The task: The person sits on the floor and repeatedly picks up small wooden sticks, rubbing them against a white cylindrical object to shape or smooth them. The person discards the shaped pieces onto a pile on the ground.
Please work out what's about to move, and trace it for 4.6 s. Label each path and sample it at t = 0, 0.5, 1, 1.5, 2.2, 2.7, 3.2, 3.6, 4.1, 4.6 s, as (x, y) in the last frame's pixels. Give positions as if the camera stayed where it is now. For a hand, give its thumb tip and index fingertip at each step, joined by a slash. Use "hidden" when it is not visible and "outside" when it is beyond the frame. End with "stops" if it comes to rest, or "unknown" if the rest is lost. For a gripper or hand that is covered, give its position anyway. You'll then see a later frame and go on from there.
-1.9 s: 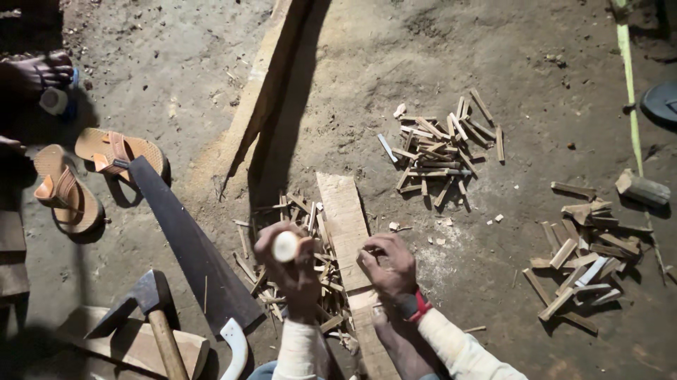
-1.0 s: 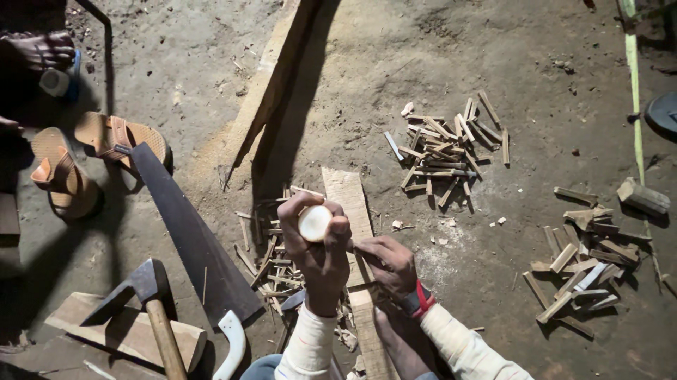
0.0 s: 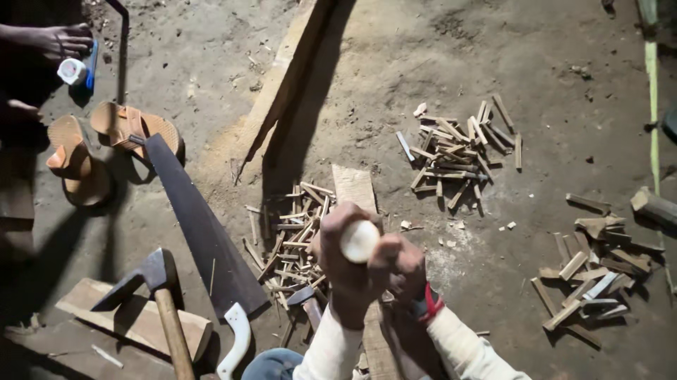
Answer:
chisel with white-ended handle: (359, 242) (332, 254) (302, 237) (317, 217) (328, 218) (341, 225) (366, 237) (363, 234) (309, 277) (331, 266)
small wooden stick: (370, 241) (374, 239) (364, 240) (359, 242) hidden hidden hidden hidden (374, 241) (473, 216)
left hand: (387, 232)/(360, 214) (347, 248)/(332, 237) (319, 227)/(302, 215) (339, 205)/(322, 196) (352, 208)/(333, 198) (368, 216)/(347, 203) (391, 231)/(368, 209) (388, 229)/(372, 216) (332, 265)/(314, 256) (350, 254)/(336, 238)
right hand: (376, 261)/(376, 247) (381, 232)/(382, 219) (369, 242)/(366, 230) (369, 248)/(365, 233) (373, 253)/(364, 238) (370, 255)/(366, 241) (371, 256)/(370, 248) (370, 266)/(371, 255) (386, 234)/(387, 220) (468, 215)/(482, 201)

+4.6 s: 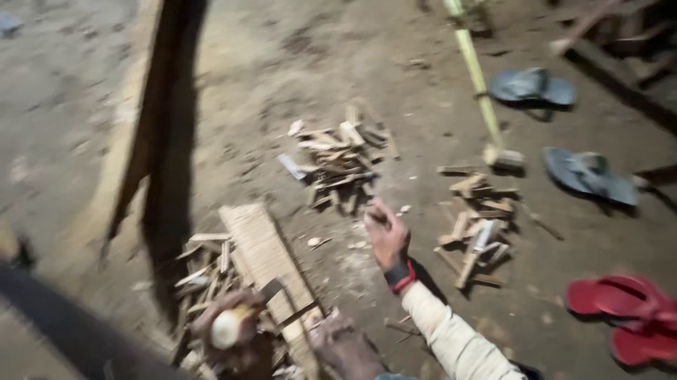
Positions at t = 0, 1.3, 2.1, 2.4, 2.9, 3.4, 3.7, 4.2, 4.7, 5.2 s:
chisel with white-ended handle: (239, 318) (222, 323) (255, 304) (247, 304) (244, 318) (262, 294) (240, 292) (212, 299) (216, 312) (211, 319)
small wooden stick: hidden (286, 280) hidden hidden hidden hidden (289, 278) (294, 270) (298, 268) hidden
left hand: (256, 298)/(238, 286) (233, 313)/(243, 295) (272, 296)/(276, 280) (262, 297)/(273, 281) (257, 312)/(273, 294) (272, 279)/(278, 268) (247, 276)/(250, 272) (214, 288)/(210, 284) (215, 315)/(216, 298) (202, 325)/(200, 306)
right hand: (369, 213)/(376, 196) (286, 285)/(280, 271) (293, 287)/(286, 272) (296, 285)/(288, 271) (295, 290)/(287, 274) (284, 289)/(275, 274) (286, 283)/(277, 267) (303, 261)/(294, 249) (309, 254)/(309, 252) (399, 228)/(401, 216)

